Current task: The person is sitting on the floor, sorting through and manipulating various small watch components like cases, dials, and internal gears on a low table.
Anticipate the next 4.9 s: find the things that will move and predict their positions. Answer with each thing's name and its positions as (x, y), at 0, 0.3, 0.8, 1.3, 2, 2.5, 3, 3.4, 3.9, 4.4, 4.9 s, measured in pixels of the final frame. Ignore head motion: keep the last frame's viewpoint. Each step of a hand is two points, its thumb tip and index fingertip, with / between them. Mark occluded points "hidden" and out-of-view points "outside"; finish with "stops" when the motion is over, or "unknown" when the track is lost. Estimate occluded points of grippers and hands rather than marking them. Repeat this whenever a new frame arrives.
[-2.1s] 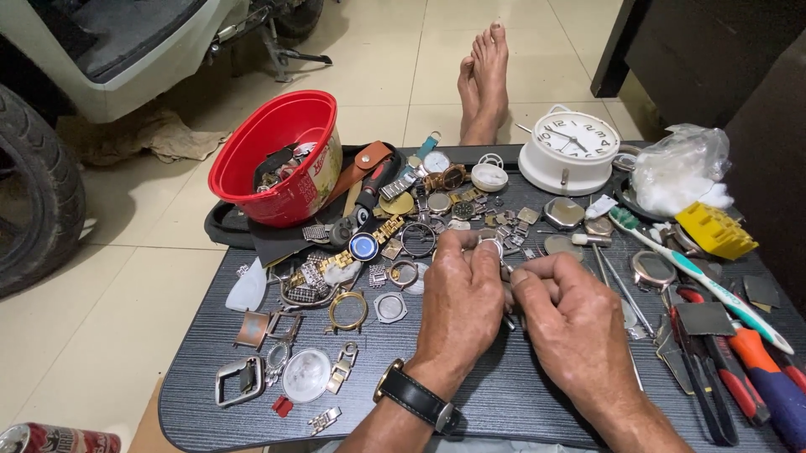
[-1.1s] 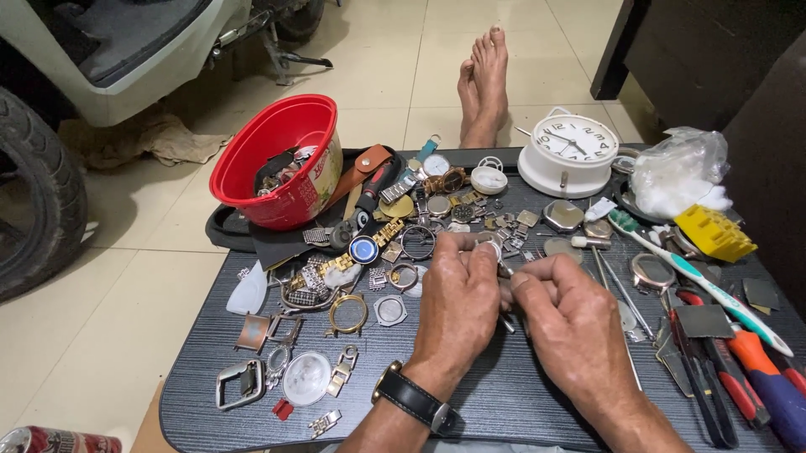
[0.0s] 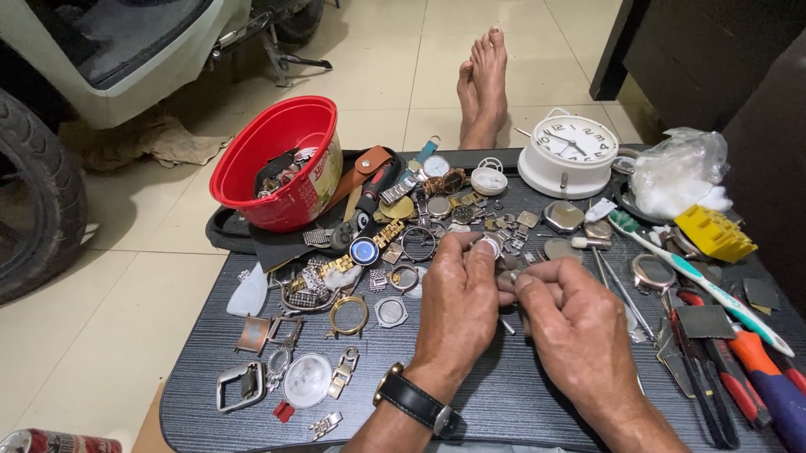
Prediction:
small round silver watch case: (490, 248) (490, 249) (493, 249) (494, 252) (501, 257) (505, 262) (500, 259) stops
right hand: (526, 287)/(522, 291) (531, 281)/(529, 259) (527, 279)/(517, 279) (522, 281)/(511, 288) (523, 279)/(517, 290) (527, 275)/(519, 290) (525, 285)/(519, 294) stops

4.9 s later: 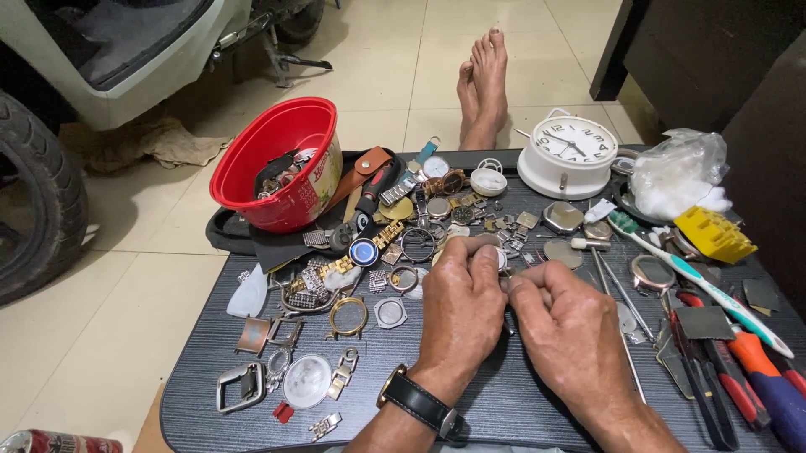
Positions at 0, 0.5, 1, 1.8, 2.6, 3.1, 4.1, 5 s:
left hand: (489, 255)/(495, 248) (495, 256)/(499, 251) (491, 254)/(493, 241) (493, 258)/(488, 228) (492, 253)/(490, 248) (486, 254)/(490, 242) (487, 255)/(492, 247) (490, 261)/(496, 247)

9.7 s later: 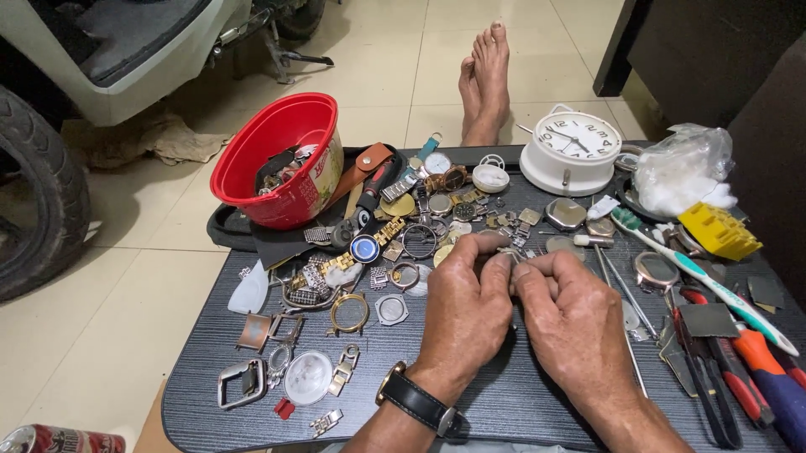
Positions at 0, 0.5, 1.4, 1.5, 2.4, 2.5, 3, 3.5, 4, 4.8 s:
small round silver watch case: (508, 257) (507, 255) (498, 255) (498, 250) (500, 243) (498, 241) (503, 244) (503, 252) stops
left hand: (503, 263)/(508, 245) (504, 261)/(506, 242) (494, 256)/(507, 239) (496, 264)/(501, 229) (513, 249)/(508, 258) (509, 248)/(509, 252) (508, 257)/(512, 238) (515, 257)/(506, 244) (511, 252)/(512, 283) (508, 252)/(509, 282)
right hand: (524, 277)/(524, 289) (528, 275)/(525, 291) (529, 273)/(526, 282) (525, 276)/(521, 287) (532, 270)/(526, 281) (530, 271)/(523, 281) (536, 266)/(533, 271) (532, 267)/(527, 273) stops

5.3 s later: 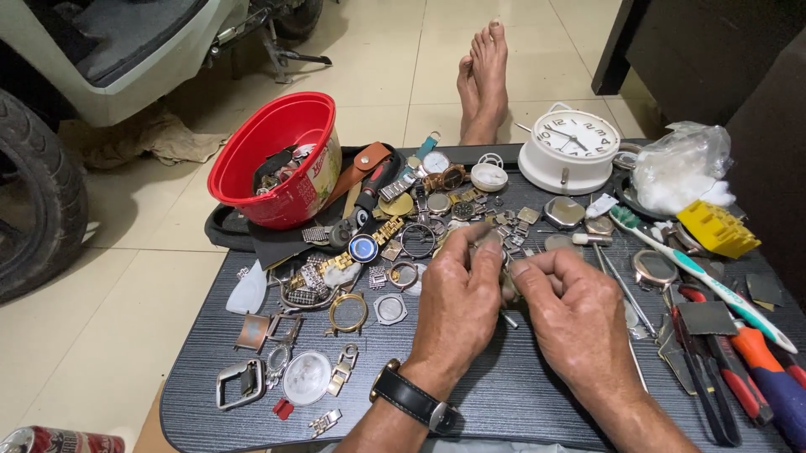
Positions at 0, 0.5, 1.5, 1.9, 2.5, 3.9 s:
left hand: (497, 246)/(495, 230) (496, 249)/(496, 242) (498, 246)/(495, 249) (497, 245)/(491, 251) (496, 249)/(499, 229) (491, 248)/(500, 239)

